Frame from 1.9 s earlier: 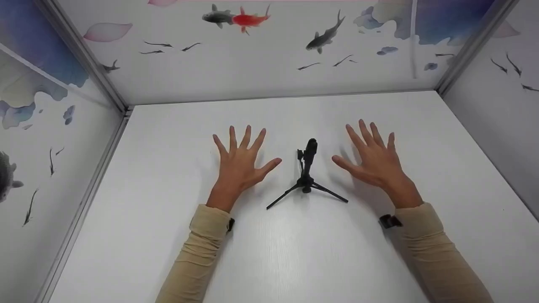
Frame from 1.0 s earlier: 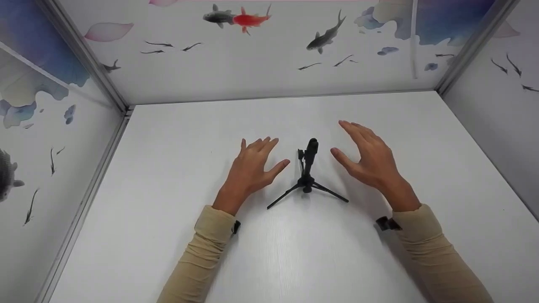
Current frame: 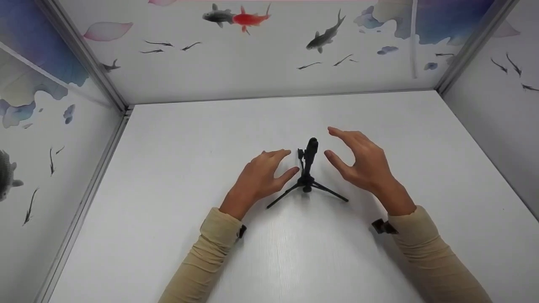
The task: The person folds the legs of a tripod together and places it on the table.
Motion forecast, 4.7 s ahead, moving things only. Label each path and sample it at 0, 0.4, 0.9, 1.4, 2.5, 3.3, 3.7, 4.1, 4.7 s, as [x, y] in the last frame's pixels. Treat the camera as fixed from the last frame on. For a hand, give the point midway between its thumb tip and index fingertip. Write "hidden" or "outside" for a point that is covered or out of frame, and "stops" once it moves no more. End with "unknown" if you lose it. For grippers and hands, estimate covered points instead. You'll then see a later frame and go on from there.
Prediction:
left hand: [297, 162] [300, 167] [301, 173] [304, 181] [305, 183] [305, 182] [305, 181] stops
right hand: [331, 144] [327, 148] [321, 153] [317, 159] stops

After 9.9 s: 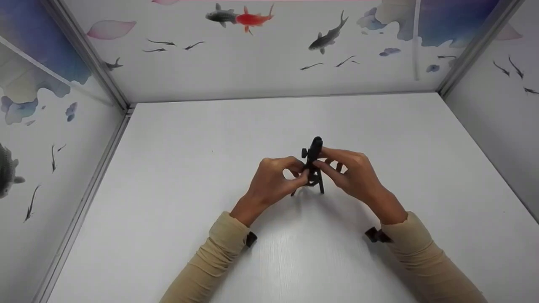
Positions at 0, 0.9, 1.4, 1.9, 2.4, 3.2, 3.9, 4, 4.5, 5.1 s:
left hand: [309, 172] [310, 171] [310, 171] [308, 172] [305, 183] [309, 183] [308, 178] stops
right hand: [319, 159] [319, 159] [319, 160] [319, 158] [319, 183] stops

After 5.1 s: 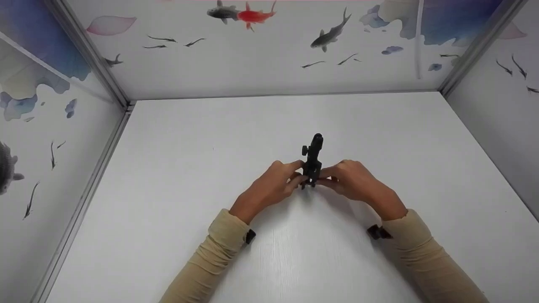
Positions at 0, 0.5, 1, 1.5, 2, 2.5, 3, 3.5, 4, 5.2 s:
left hand: [313, 176] [311, 177] [311, 174] [308, 171] [308, 177] [310, 179] [310, 181] [310, 182] [310, 182] [314, 157]

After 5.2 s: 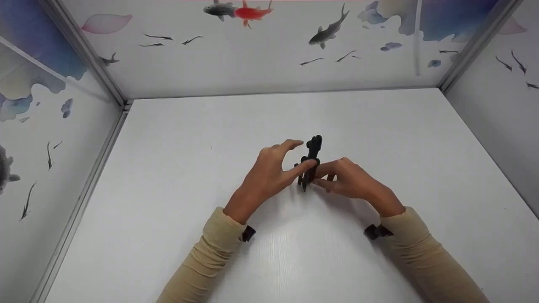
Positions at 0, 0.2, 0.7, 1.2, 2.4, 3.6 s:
small black tripod: [311, 163] [311, 163] [310, 164] [304, 163] [296, 169] [295, 173]
left hand: [312, 155] [316, 147] [319, 145] [309, 144] [275, 166] [269, 173]
right hand: [315, 183] [315, 184] [315, 184] [317, 181] [331, 170] [328, 171]

